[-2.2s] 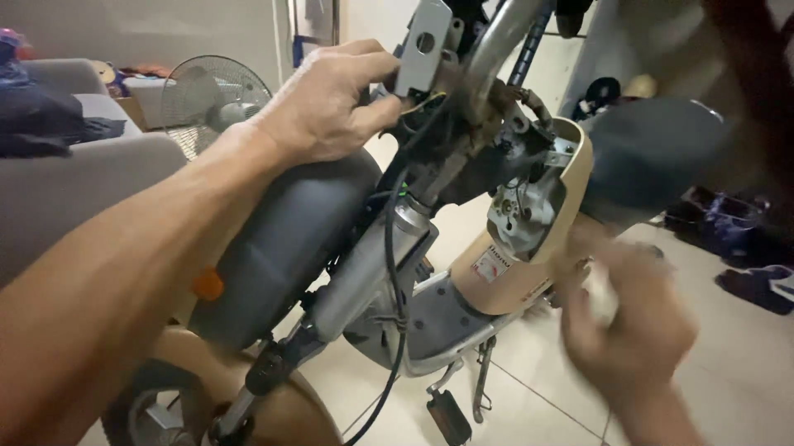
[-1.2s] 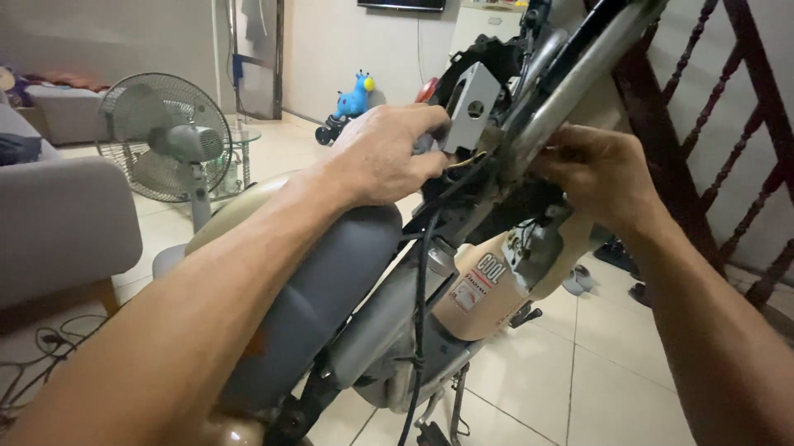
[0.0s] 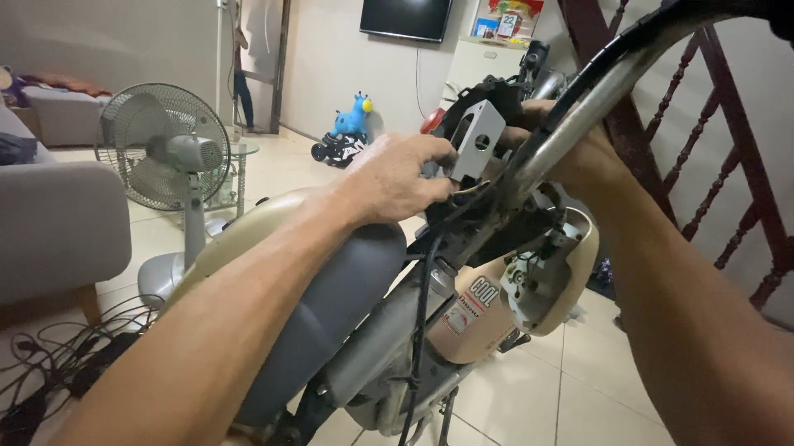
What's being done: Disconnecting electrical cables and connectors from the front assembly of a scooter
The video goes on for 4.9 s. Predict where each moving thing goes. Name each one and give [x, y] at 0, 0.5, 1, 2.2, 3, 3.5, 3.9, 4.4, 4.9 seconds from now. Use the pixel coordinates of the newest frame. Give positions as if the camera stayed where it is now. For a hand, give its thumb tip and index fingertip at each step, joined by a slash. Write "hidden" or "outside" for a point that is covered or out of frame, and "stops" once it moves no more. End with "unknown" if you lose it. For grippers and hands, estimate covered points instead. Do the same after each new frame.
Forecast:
black wiring bundle with connectors: [457, 188] [457, 187] [450, 165] [453, 127] [472, 167] [459, 127] [469, 154] [473, 158] [467, 150]
left hand: [453, 184]/[459, 173] [445, 187]/[453, 173] [432, 176]/[445, 174] [439, 124]/[439, 139] [462, 153]/[445, 184] [451, 123]/[452, 132] [468, 140]/[450, 177] [469, 148]/[451, 176] [462, 137]/[466, 166]
right hand: [506, 117]/[513, 115] [510, 117]/[520, 115] [541, 174]/[552, 132] [524, 154]/[549, 158] [517, 153]/[543, 158] [509, 152]/[543, 161] [502, 170]/[525, 171] [482, 162]/[515, 173] [549, 203]/[549, 204]

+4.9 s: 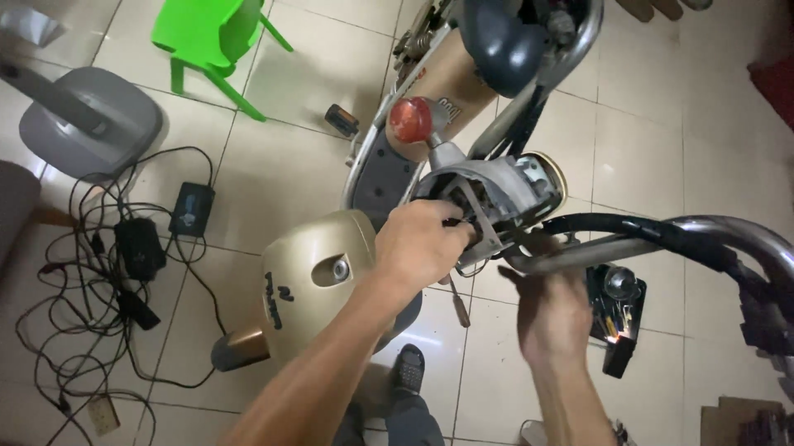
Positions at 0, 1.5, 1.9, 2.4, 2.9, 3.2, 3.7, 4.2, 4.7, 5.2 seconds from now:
black wiring bundle with connectors: [466, 221] [465, 229] [468, 230] [463, 226] [465, 227] [463, 227] [461, 230] [461, 236] [447, 244] [466, 234]
left hand: [463, 229]/[464, 224] [468, 246]/[468, 218] [471, 248]/[475, 220] [467, 243]/[464, 219] [467, 226]/[461, 217] [464, 236]/[467, 229] [461, 243]/[459, 219] [440, 226]/[456, 218] [453, 260]/[450, 230] [454, 227]/[461, 217]
right hand: [539, 265]/[538, 244] [465, 262]/[461, 263] [469, 256]/[462, 256] [466, 257]/[464, 263] [469, 258]/[465, 260] [505, 283]/[499, 277] [486, 294]/[496, 271] [482, 301]/[490, 277] [480, 287]/[484, 267] [490, 266]/[484, 262]

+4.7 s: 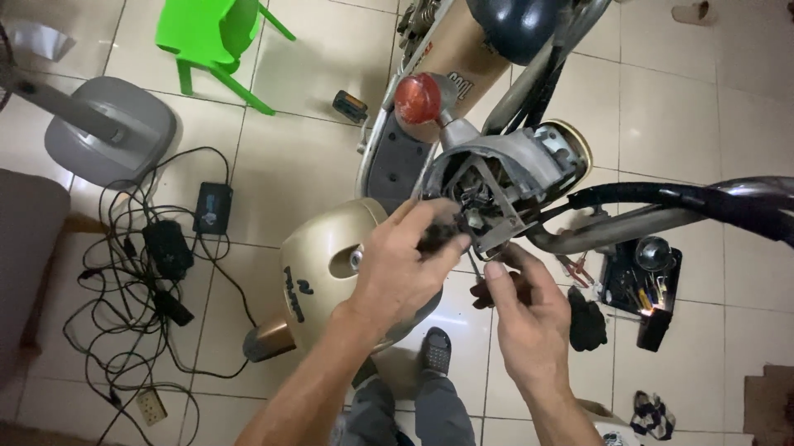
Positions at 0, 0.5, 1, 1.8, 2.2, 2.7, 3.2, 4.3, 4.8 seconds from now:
black wiring bundle with connectors: [457, 223] [477, 211] [466, 214] [472, 221] [471, 211] [482, 205] [483, 206] [485, 208] [476, 209]
left hand: [463, 240]/[458, 207] [462, 205]/[470, 193] [443, 213]/[436, 211] [435, 236]/[443, 236] [451, 225]/[449, 201] [468, 217]/[455, 217] [474, 192]/[474, 194] [472, 213]/[478, 197] [477, 211]/[471, 202]
right hand: [495, 265]/[499, 244] [505, 243]/[498, 239] [474, 252]/[482, 242] [477, 241]/[471, 253] [475, 238]/[477, 230] [475, 237]/[467, 242] [475, 228]/[466, 233] [486, 235]/[465, 242] [488, 236]/[486, 236]

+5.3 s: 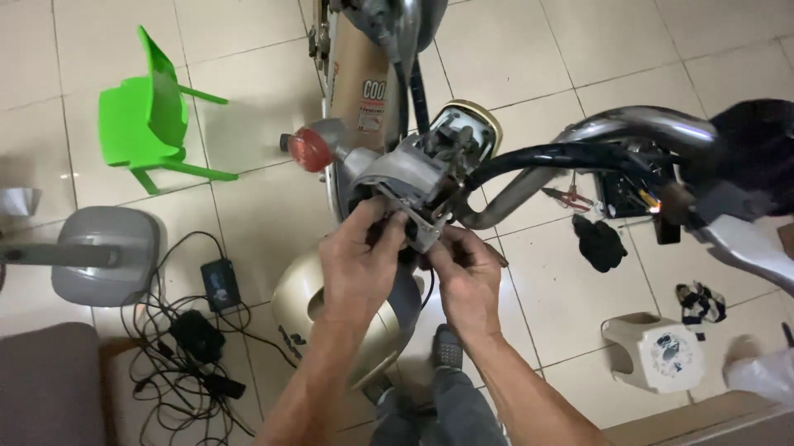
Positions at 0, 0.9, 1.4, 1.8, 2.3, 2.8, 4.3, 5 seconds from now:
left hand: [399, 216]/[394, 203] [416, 229]/[413, 221] [409, 229]/[402, 206] [400, 228]/[393, 193] [411, 233]/[416, 213] [409, 236]/[408, 230] [372, 242]/[366, 217] [377, 233]/[377, 222]
right hand: [428, 241]/[427, 233] [438, 235]/[438, 228] [442, 244]/[441, 234] [432, 249]/[431, 234] [457, 241]/[440, 234] [449, 246]/[429, 232] [443, 223]/[409, 239] [444, 218]/[390, 231]

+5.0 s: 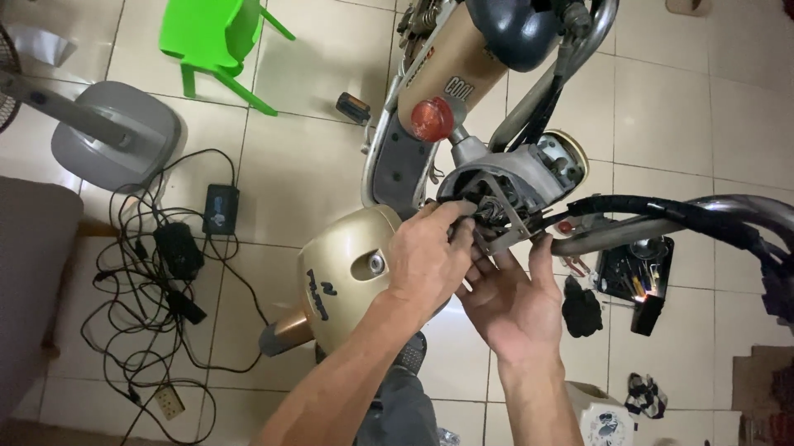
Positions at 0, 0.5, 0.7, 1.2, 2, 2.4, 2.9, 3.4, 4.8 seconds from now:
black wiring bundle with connectors: [481, 218] [484, 213] [480, 212] [481, 213] [485, 219] [485, 213] [460, 213] [460, 204] [475, 210]
left hand: [468, 221]/[470, 211] [452, 224]/[470, 206] [447, 226]/[466, 210] [447, 228]/[460, 215] [475, 225]/[469, 212] [477, 220]/[476, 209] [424, 231]/[426, 219] [437, 220]/[435, 230] [446, 218]/[449, 223]
right hand: [548, 231]/[484, 223] [550, 234]/[478, 225] [540, 233]/[479, 226] [537, 222]/[477, 227] [564, 229]/[486, 229] [520, 263]/[540, 260] [474, 223]/[468, 232] [475, 230]/[468, 242] [470, 227]/[461, 227]

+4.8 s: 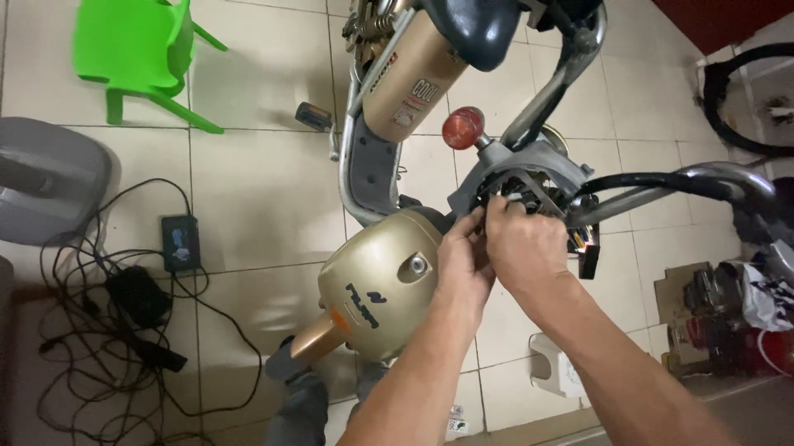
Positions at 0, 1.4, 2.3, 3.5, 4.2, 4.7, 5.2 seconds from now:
left hand: [481, 210]/[481, 213] [466, 207]/[483, 215] [500, 201]/[500, 197] [512, 201]/[492, 209] [500, 213]/[492, 205] [511, 213]/[503, 216] [505, 207]/[501, 204]
right hand: [511, 214]/[504, 215] [523, 269]/[522, 231] [517, 254]/[513, 213] [509, 261]/[519, 220] [501, 260]/[525, 223] [508, 261]/[527, 225] [515, 260]/[529, 219]

